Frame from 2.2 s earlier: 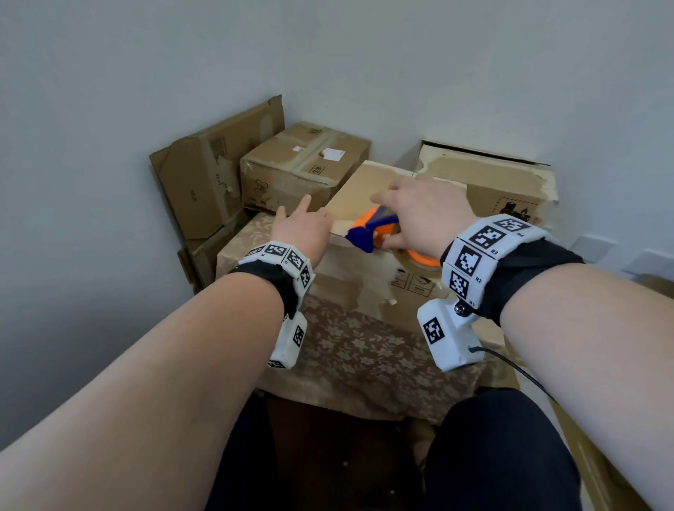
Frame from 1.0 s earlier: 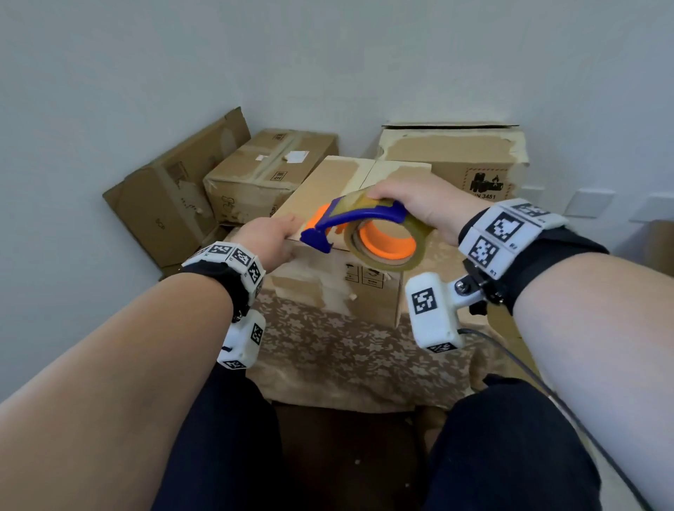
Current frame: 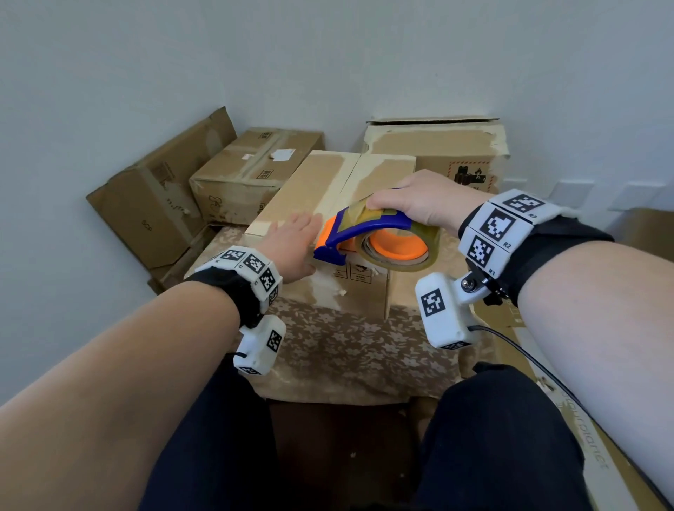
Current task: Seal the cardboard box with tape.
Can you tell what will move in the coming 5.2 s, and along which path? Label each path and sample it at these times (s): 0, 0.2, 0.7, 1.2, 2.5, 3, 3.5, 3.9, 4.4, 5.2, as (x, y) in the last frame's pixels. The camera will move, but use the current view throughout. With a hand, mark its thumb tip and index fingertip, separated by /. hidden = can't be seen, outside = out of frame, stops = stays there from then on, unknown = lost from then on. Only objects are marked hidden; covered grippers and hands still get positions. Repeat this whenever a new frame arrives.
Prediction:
orange and blue tape dispenser: (381, 234) (383, 236) (414, 237) (431, 245) (393, 249) (423, 263) (416, 277) (410, 286) (419, 292) (441, 317)
PICO cardboard box with closed flaps: (332, 221) (332, 222) (339, 222) (342, 220) (324, 220) (330, 219) (338, 219) (342, 216) (352, 216) (360, 216)
left hand: (313, 267)/(318, 211) (321, 273)/(328, 220) (327, 275)/(336, 216) (344, 272)/(342, 211) (321, 269)/(337, 217) (320, 275)/(339, 214) (337, 231)/(334, 226) (362, 240)/(347, 218) (365, 241)/(345, 216) (369, 246)/(346, 213)
right hand: (362, 200)/(393, 215) (364, 201)/(389, 217) (401, 204)/(429, 222) (418, 215)/(440, 233) (385, 220)/(400, 241) (415, 234)/(430, 259) (417, 252)/(427, 274) (421, 269)/(417, 287) (435, 276)/(425, 290) (454, 291)/(436, 305)

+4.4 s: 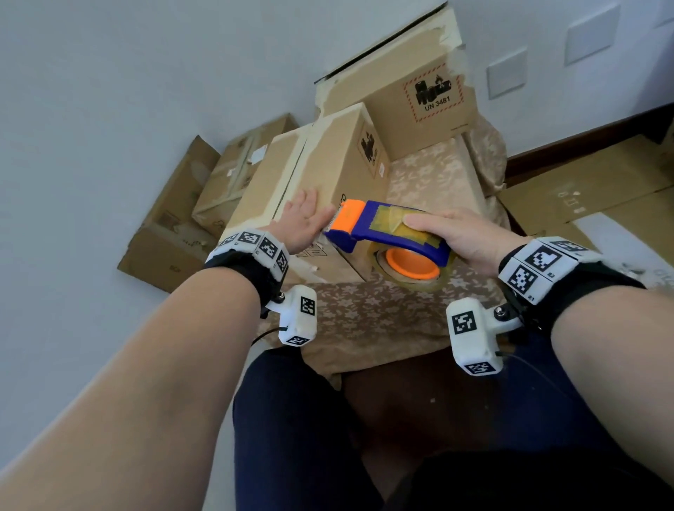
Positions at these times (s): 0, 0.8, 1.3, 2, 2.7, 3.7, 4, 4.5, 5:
orange and blue tape dispenser: (392, 240) (426, 255) (404, 243) (406, 236) (387, 233) (414, 213) (359, 128) (277, 167) (267, 174)
PICO cardboard box with closed flaps: (314, 191) (321, 187) (319, 186) (311, 187) (307, 185) (301, 191) (295, 195) (286, 210) (281, 212)
left hand: (332, 210)/(311, 192) (338, 213)/(312, 189) (336, 225)/(309, 189) (339, 219)/(311, 185) (334, 230)/(315, 185) (338, 239)/(317, 180) (348, 247)/(325, 188) (313, 246)/(310, 195) (311, 231)/(314, 197)
right hand: (400, 218)/(398, 236) (420, 226)/(421, 245) (388, 214)/(418, 233) (388, 208)/(426, 221) (366, 205)/(402, 215) (409, 176)/(416, 190) (375, 108)/(391, 133) (291, 172)/(292, 160) (311, 203)/(304, 206)

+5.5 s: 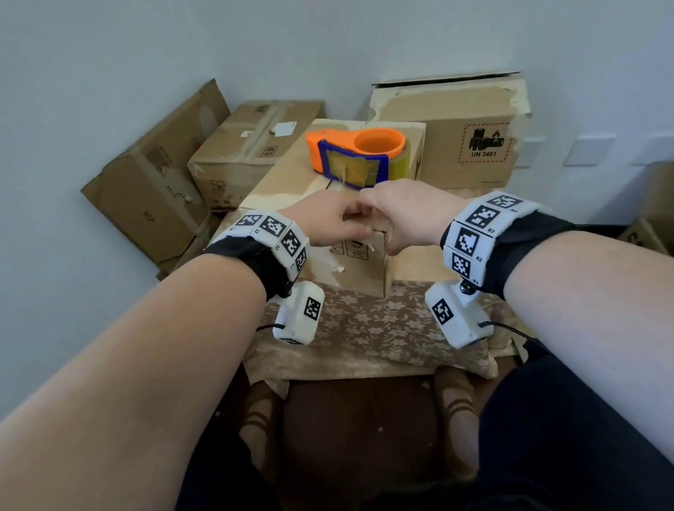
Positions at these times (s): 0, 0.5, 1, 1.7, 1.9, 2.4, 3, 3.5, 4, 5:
left hand: (369, 229)/(369, 215) (370, 229)/(367, 218) (326, 239)/(319, 191) (315, 238)/(302, 207) (276, 214)/(286, 206) (265, 257)/(295, 199) (284, 253)/(298, 193) (289, 241)/(294, 195) (303, 212)/(300, 207) (318, 247)/(321, 201)
right hand: (388, 252)/(368, 216) (371, 254)/(367, 219) (369, 237)/(378, 220) (368, 241)/(356, 226) (328, 247)/(327, 232) (288, 225)/(307, 222) (278, 225)/(306, 217) (277, 222)/(313, 217) (315, 206)/(323, 212) (323, 242)/(320, 206)

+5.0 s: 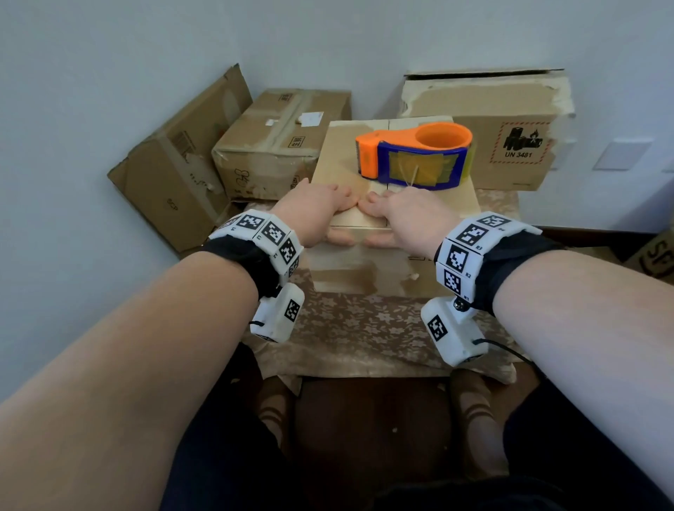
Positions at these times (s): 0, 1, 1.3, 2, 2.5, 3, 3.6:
left hand: (355, 243)/(358, 196) (322, 232)/(329, 193) (318, 236)/(329, 192) (403, 216)/(360, 219) (425, 227)/(412, 190) (434, 246)/(409, 195) (443, 234)/(407, 201)
right hand: (361, 239)/(357, 200) (339, 229)/(369, 214) (341, 229)/(368, 206) (433, 212)/(441, 202) (438, 230)/(440, 193) (444, 244)/(440, 196) (451, 240)/(443, 199)

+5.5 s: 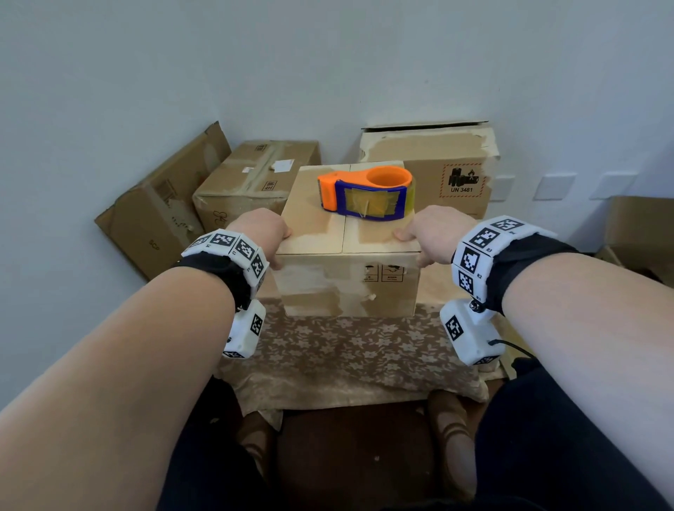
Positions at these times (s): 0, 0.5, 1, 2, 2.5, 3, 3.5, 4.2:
orange and blue tape dispenser: (368, 193) (368, 193) (368, 193) (365, 191) (406, 190) (449, 240) (444, 254) (440, 237)
left hand: (282, 268)/(283, 239) (279, 239)/(278, 233) (281, 248)/(281, 230) (339, 231)/(325, 217) (361, 240)/(321, 224) (376, 231)/(326, 211) (378, 230)/(336, 210) (374, 236)/(354, 214)

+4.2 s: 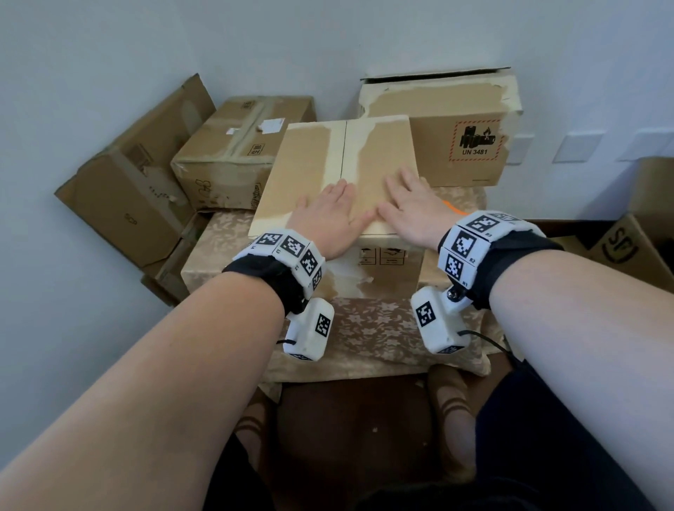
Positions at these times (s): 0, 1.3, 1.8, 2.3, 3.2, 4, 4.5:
PICO cardboard box with closed flaps: (340, 203) (296, 227) (289, 227) (295, 231) (336, 250) (327, 253) (359, 261)
left hand: (371, 209)/(349, 183) (290, 258)/(228, 212) (240, 289)/(208, 220) (204, 294)/(189, 223) (258, 246)/(227, 239) (253, 260)/(211, 263) (284, 269)/(266, 229)
right hand: (380, 201)/(388, 177) (324, 230)/(317, 228) (368, 195)/(369, 167) (382, 191)/(399, 186) (417, 271)/(433, 292) (413, 223)/(455, 168) (430, 241)/(458, 234)

